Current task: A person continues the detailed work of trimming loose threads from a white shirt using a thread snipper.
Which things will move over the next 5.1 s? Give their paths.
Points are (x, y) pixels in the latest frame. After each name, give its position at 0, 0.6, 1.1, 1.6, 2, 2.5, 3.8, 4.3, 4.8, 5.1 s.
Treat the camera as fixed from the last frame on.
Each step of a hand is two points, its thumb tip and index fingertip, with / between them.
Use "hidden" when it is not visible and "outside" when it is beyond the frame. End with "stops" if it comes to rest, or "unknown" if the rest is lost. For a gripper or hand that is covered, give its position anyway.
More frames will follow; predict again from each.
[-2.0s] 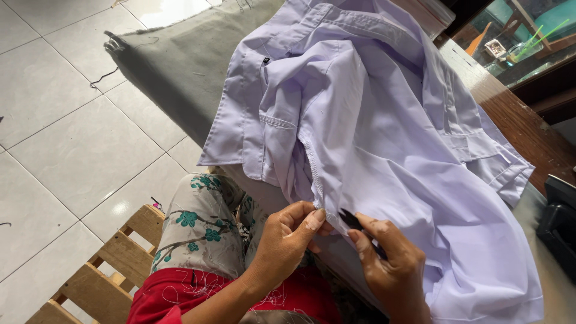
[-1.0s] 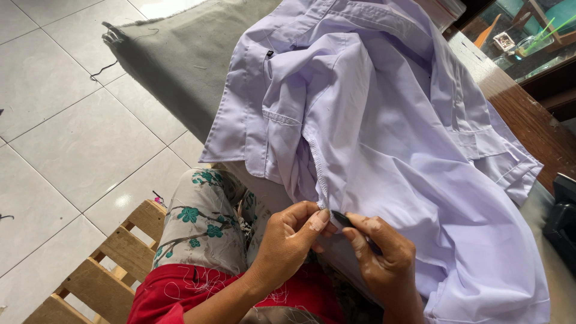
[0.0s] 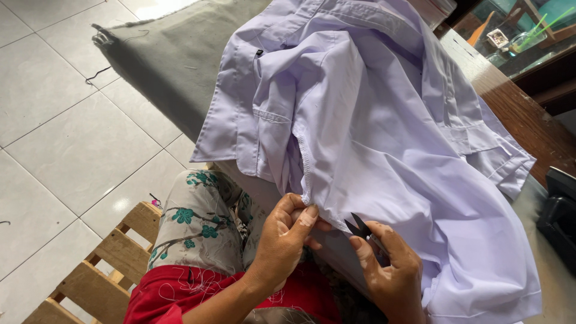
white shirt: (378, 151) (379, 151) (377, 150) (376, 153) (382, 143) (385, 131) (425, 130) (413, 144) (401, 139) (394, 134)
black thread snipper: (364, 233) (353, 235) (359, 235) (354, 242) (374, 245) hidden hidden (374, 128) (277, 177) (327, 186)
left hand: (315, 209)/(317, 210) (317, 211)/(313, 214) (317, 210)/(314, 215) (314, 211)/(311, 216) (271, 172)/(269, 159) (242, 115)/(230, 96) (260, 152)/(254, 159) (249, 151)/(247, 169) (244, 154)/(256, 165) (244, 155)/(244, 172)
right hand: (355, 243)/(361, 229) (345, 244)/(349, 237) (347, 248)/(351, 235) (337, 265)/(329, 250) (369, 251)/(370, 232) (566, 268)/(563, 244) unknown

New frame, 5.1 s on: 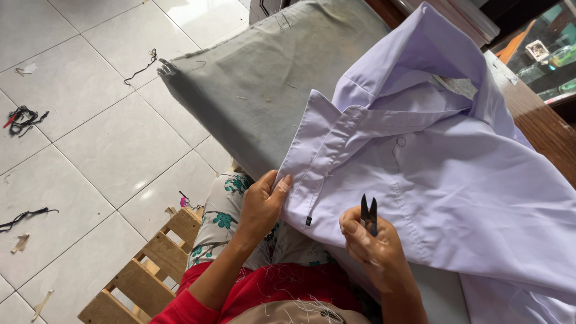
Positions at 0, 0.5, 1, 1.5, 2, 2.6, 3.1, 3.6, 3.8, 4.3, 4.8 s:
white shirt: (436, 171) (449, 176) (452, 171) (454, 171) (457, 172) (461, 178) (454, 177) (461, 178) (451, 178) (454, 177) (475, 178)
black thread snipper: (369, 216) (371, 182) (351, 151) (349, 177) (341, 173) (446, 138) (452, 143) (420, 146) (425, 148) (435, 146) outside
left hand: (290, 178)/(289, 193) (307, 176)/(320, 170) (327, 176)/(328, 159) (326, 160)/(319, 165) (328, 154)/(319, 161) (364, 217)/(354, 219) (378, 150)/(375, 145) (366, 167)/(360, 172) (365, 184)/(363, 187) (213, 212)/(204, 224) (307, 203)/(324, 205)
right hand: (346, 223)/(343, 228) (345, 188)/(343, 188) (332, 159)/(331, 163) (342, 181)/(340, 180) (335, 175)/(334, 179) (428, 143)/(426, 146) (441, 139)/(428, 144) (408, 147)/(410, 149) (414, 146)/(413, 146) (423, 146)/(416, 148) (563, 272)/(566, 250)

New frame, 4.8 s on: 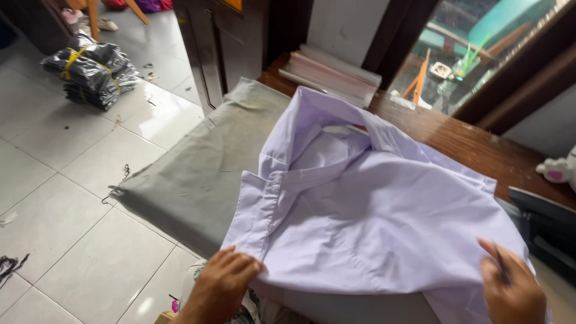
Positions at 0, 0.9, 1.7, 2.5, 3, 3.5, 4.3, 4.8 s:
white shirt: (383, 202) (327, 209) (318, 213) (319, 201) (322, 205) (339, 152) (310, 207) (313, 207)
black thread snipper: (501, 265) (518, 271) hidden (442, 229) (455, 224) (563, 165) (410, 267) (402, 250)
left hand: (245, 272)/(260, 269) (241, 188)/(243, 171) (269, 199)/(271, 190) (242, 195)/(241, 195) (260, 184)/(261, 177) (234, 75)/(230, 76) (310, 253)/(312, 218) (294, 202)/(290, 204)
right hand: (484, 261)/(479, 240) (484, 265)/(497, 254) (415, 156)/(415, 158) (431, 230)/(441, 241) (440, 222)/(458, 231) outside/(573, 143) (407, 266)/(404, 251) (389, 253)/(388, 249)

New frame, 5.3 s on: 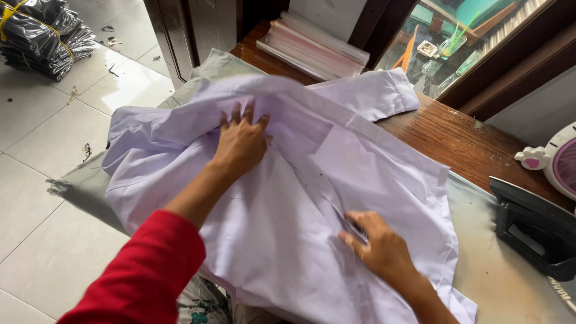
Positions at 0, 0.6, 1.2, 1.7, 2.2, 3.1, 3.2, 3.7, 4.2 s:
white shirt: (288, 189) (293, 205) (284, 222) (277, 205) (276, 216) (288, 221) (288, 222) (289, 224) (289, 219)
black thread snipper: (357, 227) (404, 232) (391, 277) (364, 254) (343, 236) (335, 250) (338, 250) (341, 249) (323, 235)
left hand: (269, 140)/(272, 115) (239, 160)/(222, 162) (251, 252)/(237, 253) (266, 257)/(230, 203) (238, 232)/(245, 204) (251, 213)/(253, 213) (255, 216)/(255, 217) (259, 210)/(261, 210) (256, 195)/(253, 188)
right hand: (347, 234)/(350, 212) (399, 232)/(396, 227) (371, 269)/(362, 264) (258, 142)/(261, 135) (338, 230)/(337, 228) (326, 250)/(325, 245) (329, 250)/(327, 245) (329, 249)/(329, 250) (313, 242)/(317, 238)

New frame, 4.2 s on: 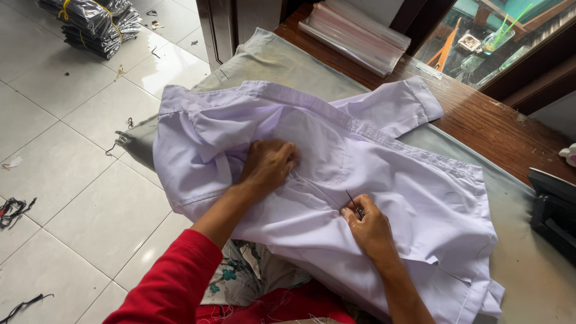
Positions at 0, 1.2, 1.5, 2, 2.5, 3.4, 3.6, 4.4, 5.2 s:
black thread snipper: (356, 207) (359, 208) (331, 244) (347, 221) (344, 216) (349, 210) (348, 210) (335, 200) (332, 196)
left hand: (295, 165)/(293, 156) (328, 203)/(324, 205) (328, 197)/(325, 200) (328, 196)/(327, 201) (329, 193)/(328, 198) (324, 196)/(325, 196) (323, 200)/(321, 201) (324, 188)/(321, 188) (320, 179)/(319, 182)
right hand: (345, 212)/(349, 210) (348, 210)/(344, 207) (326, 239)/(323, 221) (340, 225)/(347, 229) (340, 216)/(345, 224) (344, 211)/(347, 220) (343, 211)/(347, 221) (333, 205)/(339, 210) (329, 200)/(334, 207)

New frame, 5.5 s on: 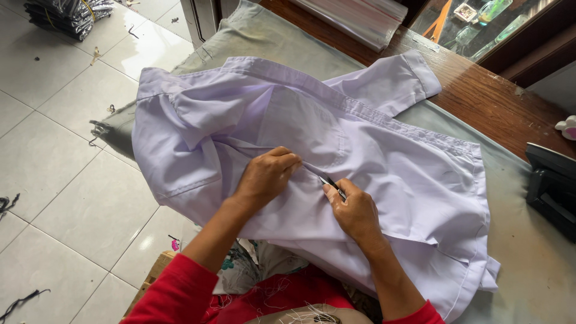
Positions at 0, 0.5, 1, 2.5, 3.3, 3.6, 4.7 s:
black thread snipper: (333, 186) (333, 186) (332, 187) (333, 187) (313, 183) (297, 175) (338, 176)
left hand: (296, 165)/(296, 166) (293, 167)/(290, 172) (288, 167)/(289, 169) (292, 170)/(292, 171) (286, 159)/(287, 161) (285, 160)/(285, 162) (308, 176)/(305, 174)
right hand: (327, 188)/(332, 197) (326, 187)/(332, 197) (324, 189)/(331, 198) (326, 189)/(333, 198) (309, 191)/(318, 192) (296, 180)/(305, 181) (336, 179)/(334, 189)

